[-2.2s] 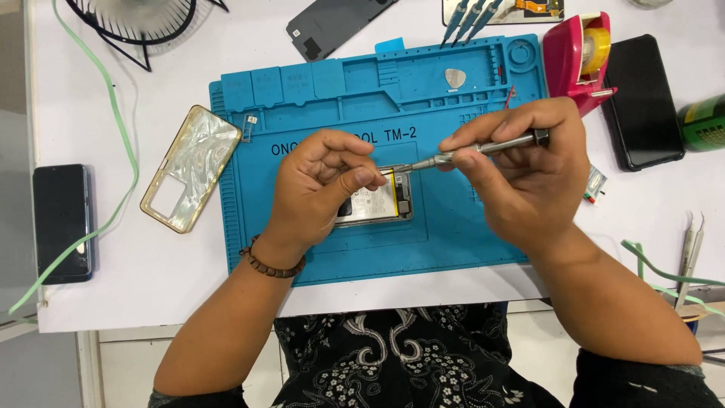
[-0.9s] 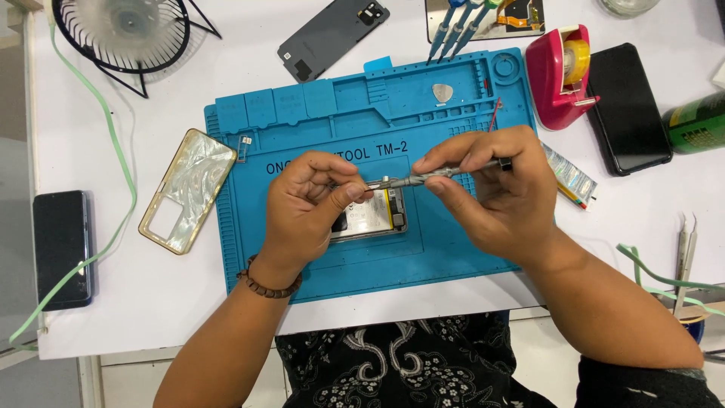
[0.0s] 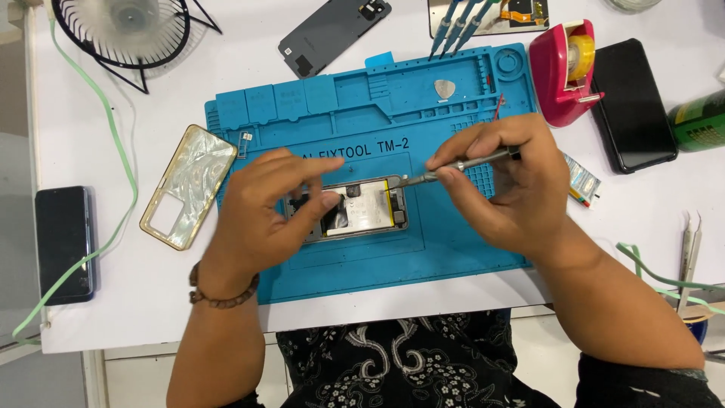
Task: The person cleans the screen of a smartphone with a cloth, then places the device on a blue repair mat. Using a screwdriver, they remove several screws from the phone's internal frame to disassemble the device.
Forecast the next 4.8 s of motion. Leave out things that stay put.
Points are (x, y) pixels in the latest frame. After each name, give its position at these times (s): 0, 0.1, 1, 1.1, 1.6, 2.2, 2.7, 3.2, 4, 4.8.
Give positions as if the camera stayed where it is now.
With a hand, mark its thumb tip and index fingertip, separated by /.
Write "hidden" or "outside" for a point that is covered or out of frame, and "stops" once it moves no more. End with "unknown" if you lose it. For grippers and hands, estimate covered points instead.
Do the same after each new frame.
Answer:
silver precision screwdriver: (459, 167) (453, 174) (413, 212) (411, 216) hidden hidden hidden hidden (444, 189) (442, 167)
left hand: (337, 195)/(342, 166) (334, 217)/(343, 199) (340, 180)/(333, 157) (342, 182)/(337, 157) (353, 188)/(349, 165) (354, 188)/(351, 166) (351, 181)/(348, 163) (346, 176)/(344, 160) (333, 161)/(337, 150) (350, 167)/(348, 170)
right hand: (442, 170)/(475, 154) (436, 177)/(464, 158) (408, 214)/(407, 212) (403, 218)/(406, 215) (408, 233)/(390, 225) (390, 231)/(389, 229) (391, 218)/(398, 225) (395, 225)/(402, 235) (424, 188)/(424, 183) (427, 162)/(433, 142)

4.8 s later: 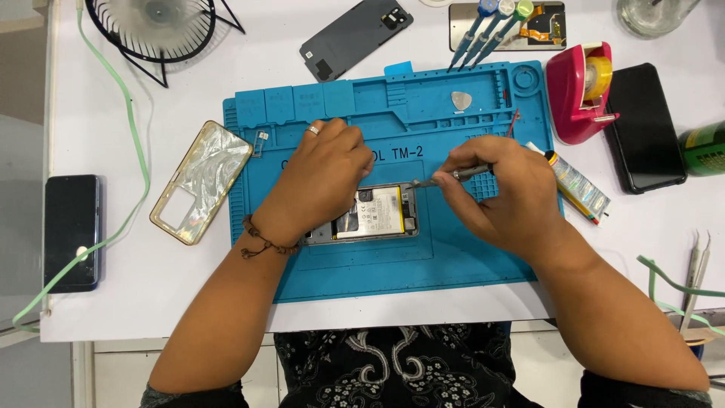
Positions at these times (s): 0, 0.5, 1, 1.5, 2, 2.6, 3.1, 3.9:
silver precision screwdriver: (459, 175) (462, 168) (451, 173) (450, 170) (449, 157) (385, 160) (381, 168) (447, 154)
left hand: (363, 170)/(361, 173) (352, 158)/(345, 172) (343, 161)/(356, 158) (359, 170)/(359, 172) (322, 167)/(320, 170) (304, 181)/(290, 146) (309, 183)/(296, 155) (321, 255)/(307, 173)
right hand: (443, 168)/(452, 150) (446, 162)/(457, 143) (440, 168)/(446, 148) (439, 164)/(446, 147) (438, 152)/(461, 128) (376, 162)/(403, 142) (371, 176)/(397, 155) (425, 161)/(441, 145)

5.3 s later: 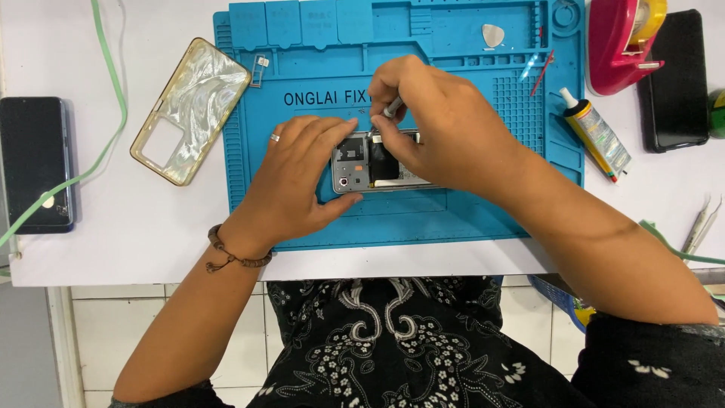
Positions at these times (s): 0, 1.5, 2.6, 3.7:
silver precision screwdriver: (392, 109) hidden (417, 157) (503, 184)
left hand: (362, 197)/(356, 125) (361, 200)/(354, 131) (362, 197)/(354, 125) (649, 328)/(691, 308)
right hand: (379, 120)/(381, 96) (382, 111)/(379, 128) (458, 180)/(451, 175) (668, 288)/(682, 296)

